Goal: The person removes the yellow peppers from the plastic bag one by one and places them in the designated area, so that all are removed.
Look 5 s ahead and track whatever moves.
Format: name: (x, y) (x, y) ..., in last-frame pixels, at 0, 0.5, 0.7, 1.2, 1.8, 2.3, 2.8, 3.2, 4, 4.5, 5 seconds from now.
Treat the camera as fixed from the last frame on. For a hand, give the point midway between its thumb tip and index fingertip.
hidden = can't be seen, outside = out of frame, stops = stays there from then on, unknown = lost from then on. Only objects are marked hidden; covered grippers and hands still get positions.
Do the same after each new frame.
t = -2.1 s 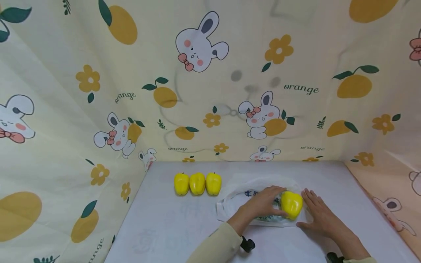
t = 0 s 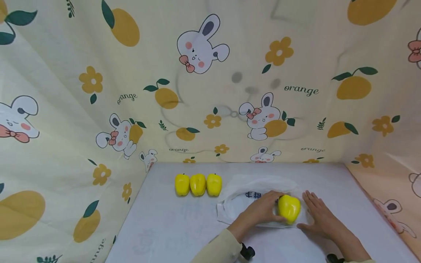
yellow bell pepper: (289, 209) (284, 207) (282, 206) (268, 200) (243, 192) (225, 187) (207, 179) (193, 176) (170, 175) (165, 176) (166, 180)
left hand: (290, 207) (286, 207) (283, 206) (267, 200) (243, 192) (225, 187) (207, 181) (193, 177) (171, 176) (166, 177) (167, 181)

